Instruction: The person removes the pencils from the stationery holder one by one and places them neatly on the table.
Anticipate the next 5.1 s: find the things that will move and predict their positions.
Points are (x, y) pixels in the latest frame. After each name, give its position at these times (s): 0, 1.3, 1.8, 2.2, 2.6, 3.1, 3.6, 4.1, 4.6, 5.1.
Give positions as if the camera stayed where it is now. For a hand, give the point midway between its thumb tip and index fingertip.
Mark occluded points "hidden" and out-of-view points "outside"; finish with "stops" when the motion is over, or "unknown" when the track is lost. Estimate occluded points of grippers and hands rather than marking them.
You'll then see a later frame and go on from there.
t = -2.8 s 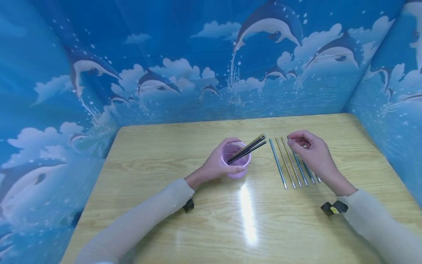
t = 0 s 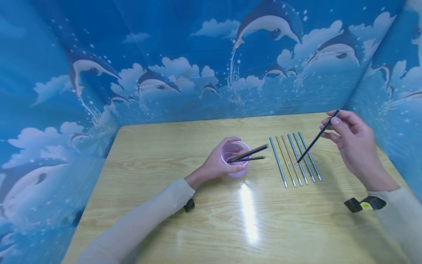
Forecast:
black pencil: (318, 136) (318, 154) stops
black pencil: (244, 160) (244, 160) (244, 160) (244, 160) (244, 160) (244, 160) (244, 160) (245, 160) (252, 159) (276, 152)
right hand: (330, 117) (307, 134) (307, 133) (308, 133) (309, 130) (294, 138) (268, 159) (257, 161) (266, 159) (294, 146)

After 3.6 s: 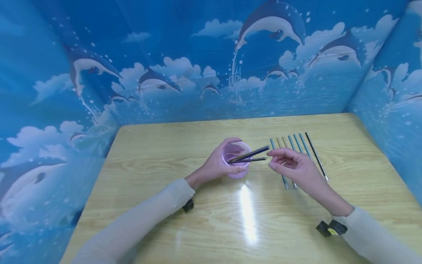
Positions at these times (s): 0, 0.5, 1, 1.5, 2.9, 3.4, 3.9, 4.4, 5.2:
black pencil: (245, 161) (246, 161) (254, 160) (278, 153) (327, 151) (335, 154) (328, 155) (323, 154) (323, 154)
right hand: (270, 160) (259, 162) (268, 160) (296, 148) (341, 130) (332, 126) (318, 130) (315, 134) (315, 134)

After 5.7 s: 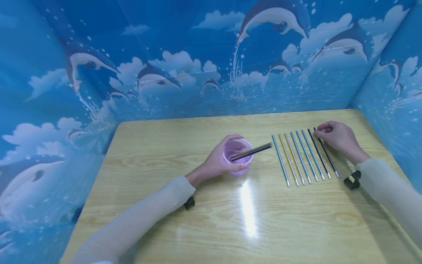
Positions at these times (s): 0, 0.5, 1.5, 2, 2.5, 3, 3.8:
dark blue pencil: (251, 154) (251, 154) (251, 154) (254, 152) (272, 145) (305, 143) (342, 144)
right hand: (318, 130) (319, 128) (263, 155) (264, 150) (285, 141) (318, 133) (350, 122)

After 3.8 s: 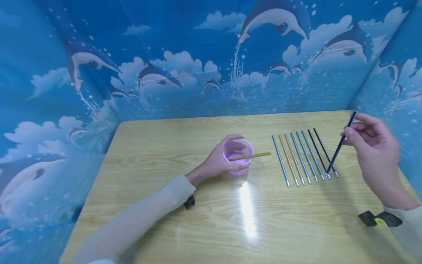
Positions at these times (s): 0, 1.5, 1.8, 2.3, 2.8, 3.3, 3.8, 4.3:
dark blue pencil: (341, 143) (333, 150) stops
right hand: (349, 122) (327, 132) (326, 132) (329, 129) (332, 131) (303, 144) (266, 154) (258, 154)

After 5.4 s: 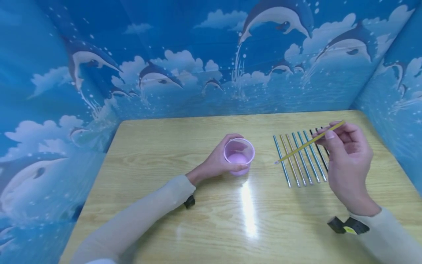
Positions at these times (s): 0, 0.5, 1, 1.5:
yellow pencil: (310, 142) (338, 144) (351, 152) (349, 150)
right hand: (328, 129) (346, 125) (345, 124) (340, 124)

